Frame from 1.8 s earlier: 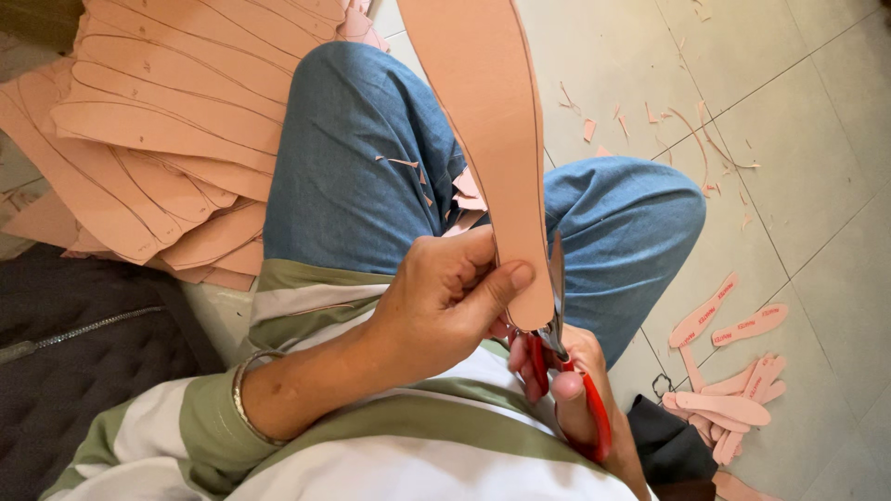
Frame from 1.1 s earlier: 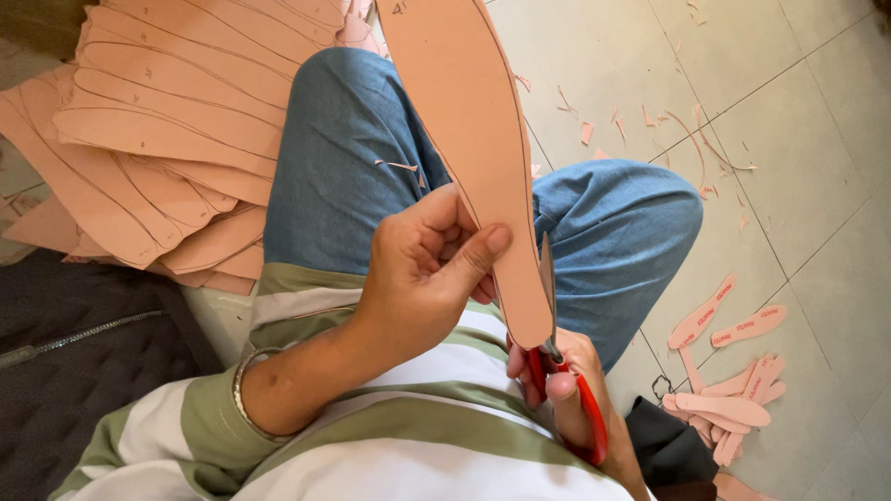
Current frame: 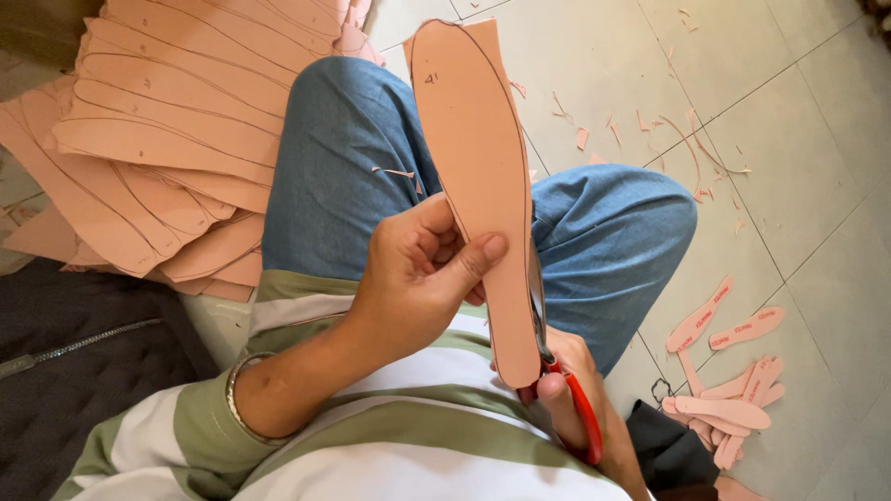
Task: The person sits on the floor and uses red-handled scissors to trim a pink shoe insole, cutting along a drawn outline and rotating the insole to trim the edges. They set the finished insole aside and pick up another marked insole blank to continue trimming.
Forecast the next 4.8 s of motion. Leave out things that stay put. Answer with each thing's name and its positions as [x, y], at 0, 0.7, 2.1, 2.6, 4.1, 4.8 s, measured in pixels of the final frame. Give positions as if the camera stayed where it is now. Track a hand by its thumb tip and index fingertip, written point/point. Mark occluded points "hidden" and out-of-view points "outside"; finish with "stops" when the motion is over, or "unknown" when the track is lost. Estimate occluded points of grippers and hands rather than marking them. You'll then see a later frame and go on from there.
pink shoe insole: [487, 188] [490, 210] [499, 235] [499, 237] [509, 276] [510, 291]
red-handled scissors: [547, 359] [556, 356] [552, 341] [555, 350] [553, 342] [548, 334]
left hand: [500, 239]/[507, 231] [507, 257]/[515, 250] [506, 249]/[521, 273] [505, 252]/[519, 279] [515, 285]/[512, 321] [524, 241]/[524, 276]
right hand: [564, 382]/[508, 369] [579, 368]/[508, 371] [566, 350]/[493, 348] [560, 357]/[499, 357] [577, 359]/[507, 354] [564, 357]/[509, 356]

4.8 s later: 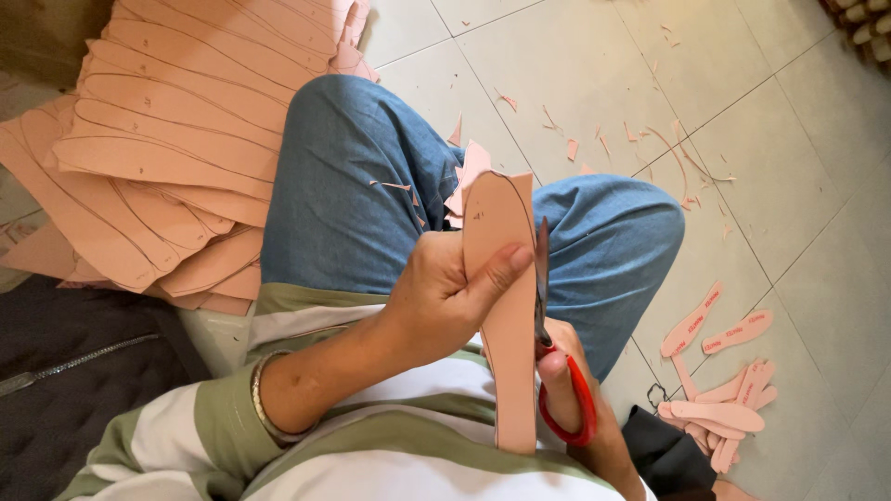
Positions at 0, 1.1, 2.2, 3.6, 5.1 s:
pink shoe insole: [508, 299] [512, 315] [514, 331] [548, 329] [384, 182]
red-handled scissors: [546, 341] [553, 340] [561, 327] [619, 216] [580, 287]
left hand: [521, 251]/[521, 285] [530, 273]/[524, 310] [539, 296]/[540, 324] [550, 340]/[562, 340] [501, 235]/[520, 205]
right hand: [562, 363]/[507, 364] [567, 352]/[500, 344] [586, 349]/[539, 350] [580, 252]/[567, 249] [574, 333]/[521, 277]

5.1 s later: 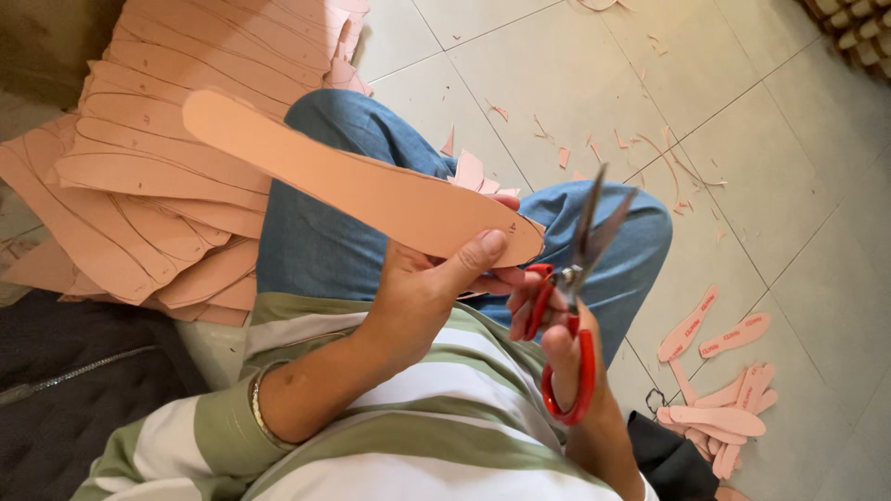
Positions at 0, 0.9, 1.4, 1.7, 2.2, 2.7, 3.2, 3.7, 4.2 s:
pink shoe insole: [376, 191] [379, 238] [378, 239] [361, 226] [352, 195] [363, 180] [390, 169] [400, 165] [408, 167]
red-handled scissors: [571, 289] [539, 313] [540, 318] [544, 320] [560, 331] [555, 336] [558, 340] [557, 345] [553, 345]
left hand: [490, 240]/[509, 210] [496, 249]/[508, 221] [492, 252]/[504, 226] [489, 253]/[502, 227] [494, 260]/[506, 248] [502, 270]/[510, 253] [504, 276]/[510, 273] [508, 282]/[511, 263] [509, 295]/[511, 292]
right hand: [564, 334]/[513, 281] [564, 359]/[488, 321] [575, 361]/[488, 333] [586, 366]/[501, 342] [593, 371]/[532, 358] [581, 375]/[523, 351] [594, 380]/[525, 361] [587, 379]/[523, 373] [583, 375]/[522, 374]

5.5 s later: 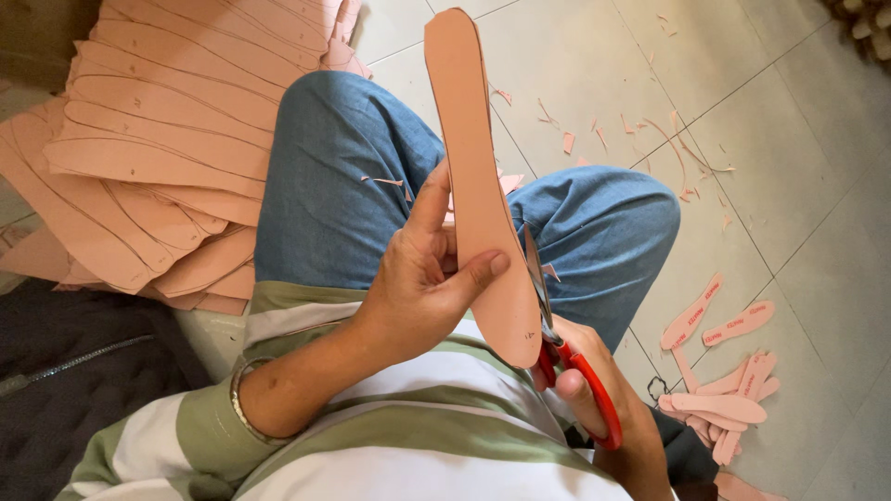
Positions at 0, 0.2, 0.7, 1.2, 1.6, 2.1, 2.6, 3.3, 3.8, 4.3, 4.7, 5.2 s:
pink shoe insole: [479, 202] [481, 202] [476, 210] [486, 218] [487, 222] [485, 224] [489, 229] [496, 241] [502, 260] [505, 283] [505, 283] [526, 322]
red-handled scissors: [553, 338] [553, 338] [553, 343] [555, 344] [557, 347] [563, 353] [560, 352] [562, 354] [564, 356] [562, 358] [558, 355] [563, 340]
left hand: [502, 260]/[464, 147] [503, 261]/[464, 148] [503, 268]/[470, 160] [509, 273]/[481, 166] [508, 275]/[475, 159] [509, 275]/[474, 161] [512, 278]/[483, 167] [516, 288]/[495, 177] [500, 233]/[511, 243] [504, 244]/[511, 267] [504, 251]/[508, 278] [524, 281]/[533, 303]
right hand: [580, 374]/[534, 359] [584, 373]/[536, 364] [576, 371]/[535, 371] [580, 381]/[521, 352] [590, 385]/[536, 371] [551, 366]/[533, 370] [547, 357]/[533, 370] [569, 356]/[527, 360] [543, 350]/[530, 371] [553, 354]/[526, 365] [544, 358]/[505, 361] [602, 363]/[503, 349]

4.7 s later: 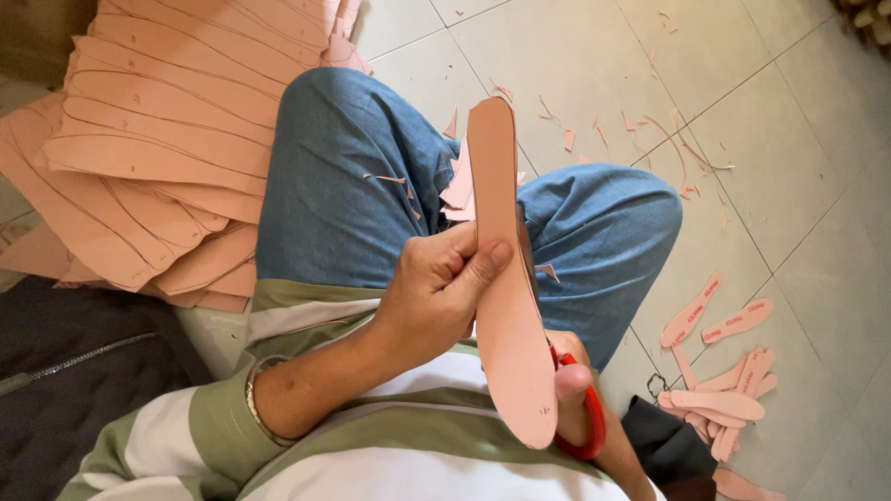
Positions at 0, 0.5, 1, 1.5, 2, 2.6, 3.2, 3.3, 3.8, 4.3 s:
pink shoe insole: [507, 283] [527, 321] [527, 327] [511, 326] [507, 328] [512, 337] [512, 346] [510, 353] [514, 351] [519, 361]
red-handled scissors: [558, 354] [564, 339] [561, 339] [547, 342] [540, 345] [545, 344] [546, 340] [544, 343] [545, 342] [546, 336]
left hand: [506, 250]/[509, 277] [525, 280]/[534, 302] [528, 285]/[534, 313] [501, 228]/[488, 274] [495, 234]/[483, 274] [500, 244]/[493, 281] [505, 250]/[493, 288] [503, 234]/[490, 275] [504, 210]/[497, 256] [511, 224]/[509, 264]
right hand: [545, 357]/[505, 359] [603, 362]/[504, 348] [607, 361]/[497, 346] [594, 367]/[504, 358] [572, 369]/[502, 363] [588, 364]/[494, 350] [596, 369]/[496, 354] [592, 378]/[493, 354] [589, 375]/[501, 366] [599, 372]/[490, 353]

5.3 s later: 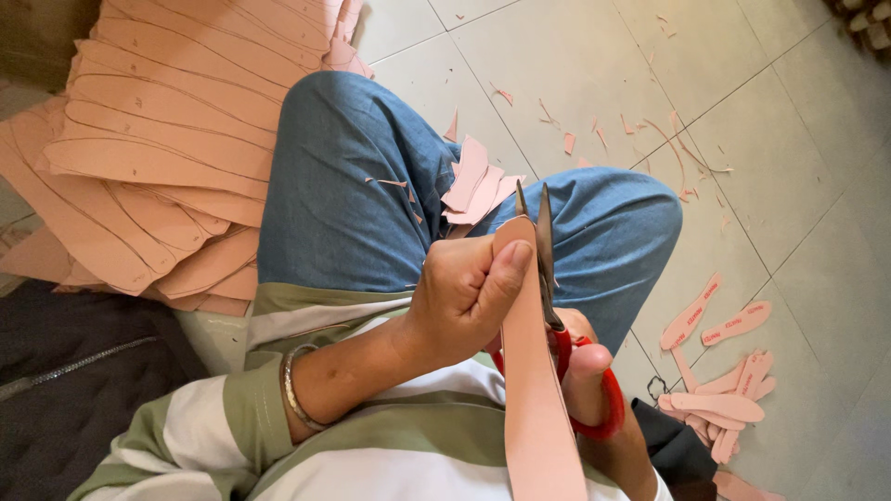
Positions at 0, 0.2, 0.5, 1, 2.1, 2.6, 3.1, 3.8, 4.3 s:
pink shoe insole: [529, 379] [531, 381] [508, 296] [525, 242] [536, 241] [530, 256] [510, 276] [529, 342] [822, 326]
red-handled scissors: [554, 323] [556, 319] [584, 278] [573, 309] [562, 312] [588, 328] [598, 346] [636, 311] [814, 431]
left hand: [523, 246]/[514, 287] [525, 251]/[511, 289] [494, 160]/[528, 186] [542, 244]/[525, 261] [546, 245]/[537, 279] [538, 263]/[518, 287] [525, 284]/[514, 299] [518, 357]/[488, 362] [460, 193]/[436, 191]
right hand: [616, 358]/[519, 357] [605, 339]/[530, 339] [619, 335]/[532, 285] [600, 379]/[523, 295] [602, 368]/[518, 333] [638, 370]/[559, 355] [655, 382]/[588, 384] [587, 335]/[584, 339] [831, 395]/[816, 394]

